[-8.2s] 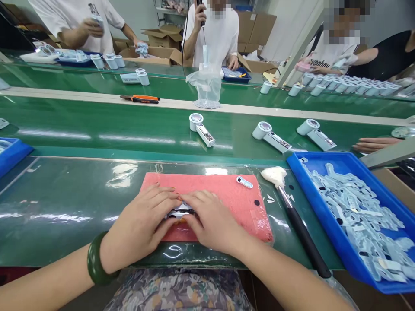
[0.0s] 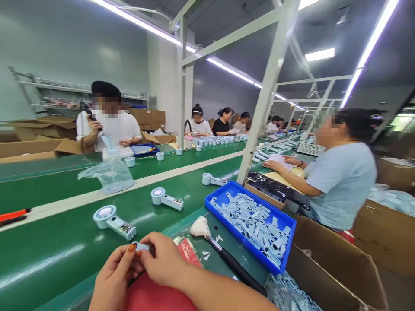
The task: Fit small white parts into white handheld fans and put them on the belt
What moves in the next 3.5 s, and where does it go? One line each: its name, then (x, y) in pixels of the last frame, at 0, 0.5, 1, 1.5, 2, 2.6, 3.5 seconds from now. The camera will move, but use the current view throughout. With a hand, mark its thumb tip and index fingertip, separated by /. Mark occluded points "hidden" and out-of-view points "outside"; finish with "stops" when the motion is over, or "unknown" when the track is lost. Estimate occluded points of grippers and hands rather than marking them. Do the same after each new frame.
small white part with black dot: (141, 247) (135, 268) (124, 278) (109, 290) outside outside outside
left hand: (137, 248)/(135, 254) (40, 256)/(42, 255) unknown
right hand: (138, 257)/(136, 251) (133, 276)/(137, 267) unknown

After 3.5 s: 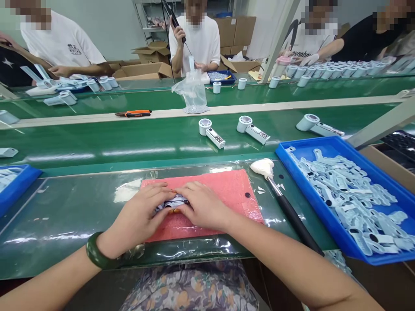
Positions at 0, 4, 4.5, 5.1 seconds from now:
white handheld fan: (171, 203) (184, 128) stops
white handheld fan: (6, 152) (144, 162) (182, 194) (183, 192)
small white part with black dot: hidden hidden (195, 171) (174, 191)
left hand: (169, 208)/(175, 199) (120, 152)/(121, 148) (170, 201)/(173, 193) (163, 193)/(170, 192)

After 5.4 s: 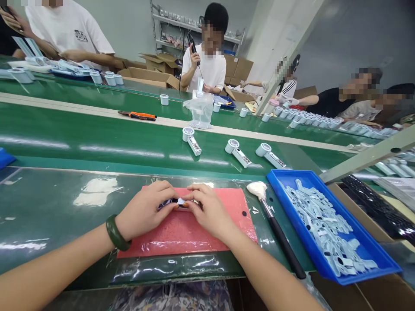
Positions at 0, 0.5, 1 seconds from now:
white handheld fan: (175, 205) (180, 220) (179, 220)
small white part with black dot: (180, 201) (185, 217) (182, 218)
left hand: (175, 201)/(177, 205) (175, 229)/(181, 215) (177, 226)/(182, 214)
right hand: (187, 203)/(181, 202) (182, 230)/(175, 210) (181, 226)/(175, 210)

